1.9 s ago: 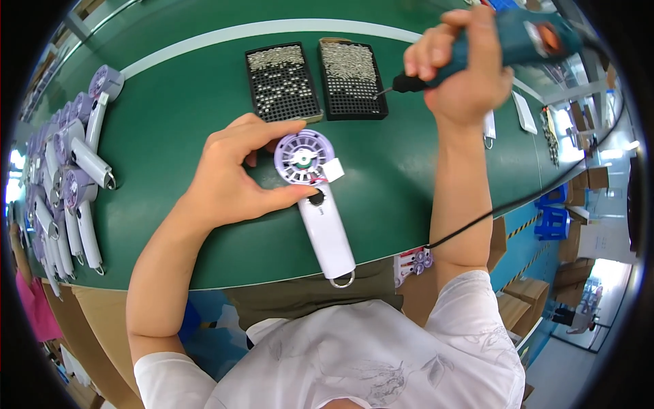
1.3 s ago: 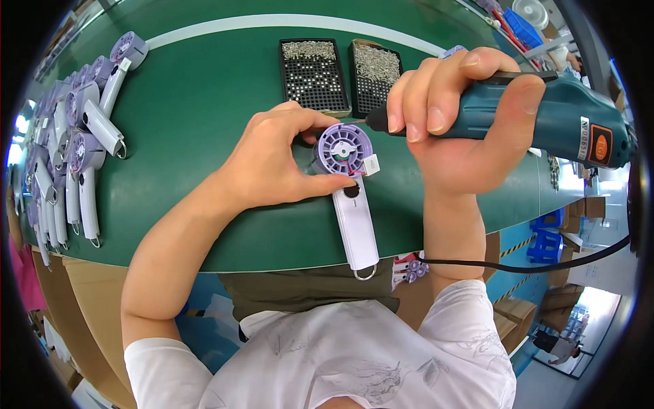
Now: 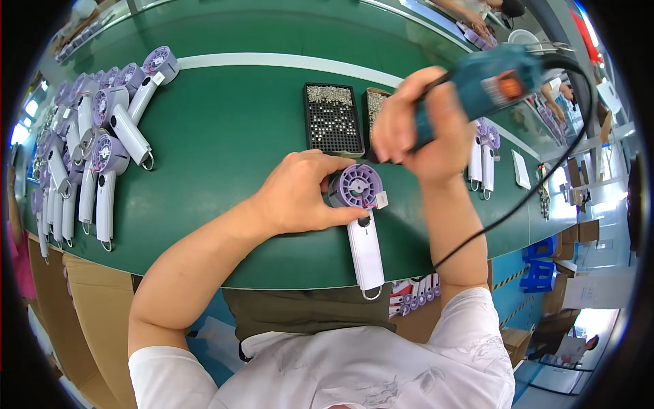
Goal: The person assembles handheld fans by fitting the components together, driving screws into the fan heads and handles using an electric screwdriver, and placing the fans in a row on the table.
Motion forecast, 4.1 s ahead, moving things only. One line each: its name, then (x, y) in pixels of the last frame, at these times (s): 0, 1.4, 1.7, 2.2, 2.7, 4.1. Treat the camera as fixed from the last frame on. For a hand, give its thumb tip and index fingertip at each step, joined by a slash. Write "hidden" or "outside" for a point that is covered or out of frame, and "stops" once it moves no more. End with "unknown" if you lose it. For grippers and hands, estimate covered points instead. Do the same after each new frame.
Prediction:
teal electric screwdriver: (465, 97) (431, 78) (507, 127) (507, 161) (506, 160) (387, 252)
white and purple handheld fan: (363, 225) (373, 225) (372, 226) (376, 224) (375, 223) (375, 213)
left hand: (359, 217)/(354, 168) (354, 214)/(364, 171) (352, 215)/(359, 188) (354, 216)/(373, 203) (354, 217)/(374, 205) (364, 201)/(376, 180)
right hand: (450, 90)/(403, 95) (408, 54)/(391, 61) (532, 104)/(487, 93) (536, 143)/(498, 130) (515, 139)/(468, 128) (370, 265)/(399, 235)

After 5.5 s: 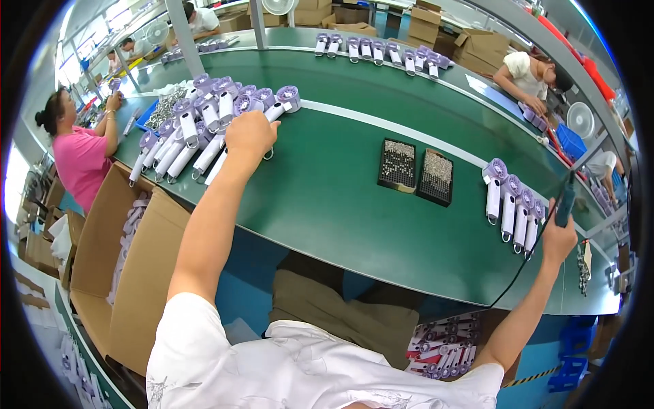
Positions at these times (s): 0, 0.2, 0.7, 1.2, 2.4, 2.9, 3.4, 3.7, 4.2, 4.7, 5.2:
teal electric screwdriver: (563, 208) (541, 182) (447, 198) (366, 231) (369, 233) (473, 114) (451, 129) (449, 131) (443, 131) stops
white and purple handheld fan: (250, 115) (249, 115) (300, 123) (352, 143) (341, 149) (360, 143) (362, 154) stops
left hand: (281, 124)/(260, 126) (273, 136)/(260, 134) (293, 137)/(307, 141) (373, 178)/(377, 158) (362, 166)/(364, 158) (369, 158)/(369, 158) (369, 172)/(367, 172) (369, 171)/(366, 173) (369, 174)/(365, 174) stops
right hand: (553, 203)/(558, 213) (515, 161)/(516, 155) (402, 194)/(407, 175) (389, 213)/(394, 183) (386, 215)/(394, 185) (511, 115)/(452, 99) (475, 121)/(432, 107) (448, 122)/(428, 121) (433, 114)/(418, 121) (432, 114)/(418, 122) (427, 116)/(413, 121)

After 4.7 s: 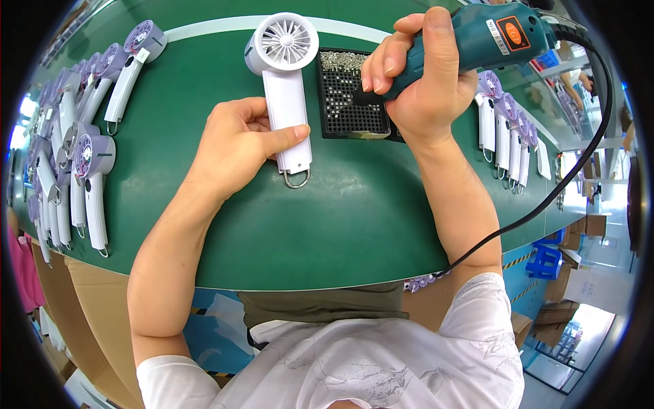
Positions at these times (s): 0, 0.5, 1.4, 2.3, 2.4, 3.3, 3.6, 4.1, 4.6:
teal electric screwdriver: (457, 47) (452, 41) (476, 137) (450, 162) (460, 173) (339, 58) (335, 66) (357, 41) (447, 59)
left hand: (303, 131)/(291, 122) (304, 129)/(292, 120) (298, 109)/(294, 114) (303, 110)/(296, 113) (303, 110)/(296, 113) (306, 114)/(294, 116) (308, 114)/(297, 116) (311, 109)/(296, 120) (293, 158)/(249, 143)
right hand: (432, 11)/(397, 23) (424, 13)/(383, 20) (514, 135)/(408, 81) (403, 170)/(346, 136) (383, 185)/(339, 145) (341, 103)/(352, 90) (342, 111)/(353, 95) (360, 84)/(368, 65) (396, 81)/(405, 72)

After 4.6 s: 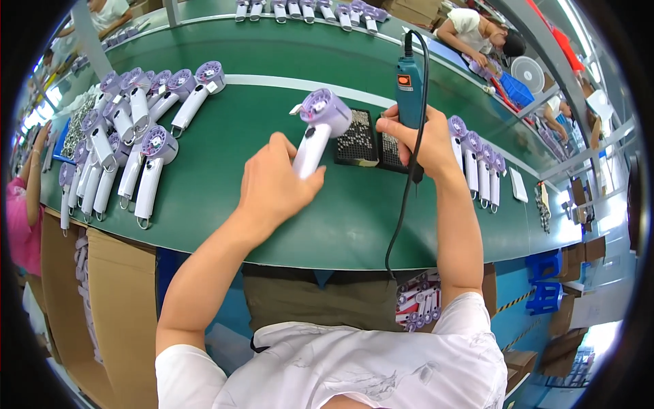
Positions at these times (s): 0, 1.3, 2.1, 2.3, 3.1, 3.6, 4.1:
teal electric screwdriver: (411, 107) (467, 106) (430, 100) (430, 101) (428, 105) (459, 134) (454, 137)
white and purple handheld fan: (315, 138) (361, 220) (369, 218) stops
left hand: (316, 173)/(289, 159) (359, 202)/(362, 165) (362, 210)/(373, 171) (361, 210)/(373, 171) (352, 206)/(371, 170) stops
right hand: (380, 123)/(387, 119) (507, 105)/(441, 75) (416, 79)/(406, 88) unknown

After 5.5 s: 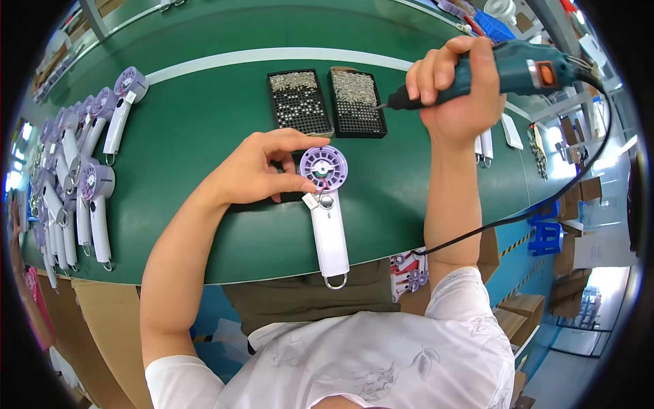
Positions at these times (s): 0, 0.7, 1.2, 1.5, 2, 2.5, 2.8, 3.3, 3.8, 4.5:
teal electric screwdriver: (485, 74) (435, 69) (432, 67) (429, 63) (452, 103) (444, 101) (421, 84) (389, 62) (375, 36) (362, 34)
left hand: (308, 191)/(328, 143) (304, 197)/(321, 146) (309, 194)/(324, 146) (305, 195)/(322, 144) (314, 194)/(328, 146) (319, 194)/(329, 148) (321, 194)/(329, 148) (324, 193)/(327, 147) (321, 194)/(332, 147) (319, 195)/(332, 145)
right hand: (489, 50)/(451, 44) (421, 39)/(406, 51) (413, 39)/(401, 56) (409, 36)/(401, 54) (477, 69)/(421, 71) (439, 75)/(391, 76) (346, 79)/(341, 89) (356, 56)/(336, 74) (349, 10)/(337, 25) (325, 21)/(321, 42)

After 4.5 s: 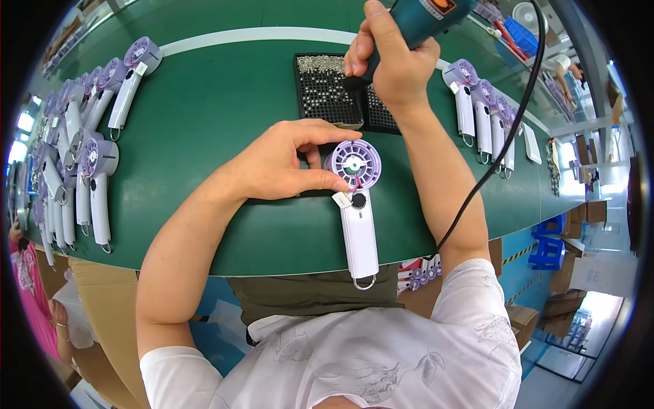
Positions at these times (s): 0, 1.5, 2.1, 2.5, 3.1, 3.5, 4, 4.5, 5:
teal electric screwdriver: (409, 26) (470, 108) (517, 192) (357, 218) (535, 169) (524, 143) (539, 146) (585, 207) (478, 88)
white and purple handheld fan: (358, 209) (364, 212) (362, 224) (373, 205) (547, 179) (531, 153) stops
white and purple handheld fan: (129, 86) (129, 86) (129, 86) (129, 86) (129, 86) (129, 86) (129, 86) (149, 61) (123, 76)
left hand: (341, 190)/(360, 138) (334, 185)/(349, 138) (340, 174)/(352, 131) (332, 166)/(341, 123) (322, 152)/(327, 143) (306, 150)/(308, 147) (302, 154)/(303, 152) (164, 77)/(154, 82) (135, 86)/(129, 91)
right hand: (369, 5)/(363, 27) (399, 109)/(397, 119) (423, 205)/(433, 180) (361, 241)/(381, 224) (521, 177)/(526, 186) (515, 145)/(517, 158) (533, 151)/(532, 156) (583, 182)/(577, 177) (436, 119)/(410, 136)

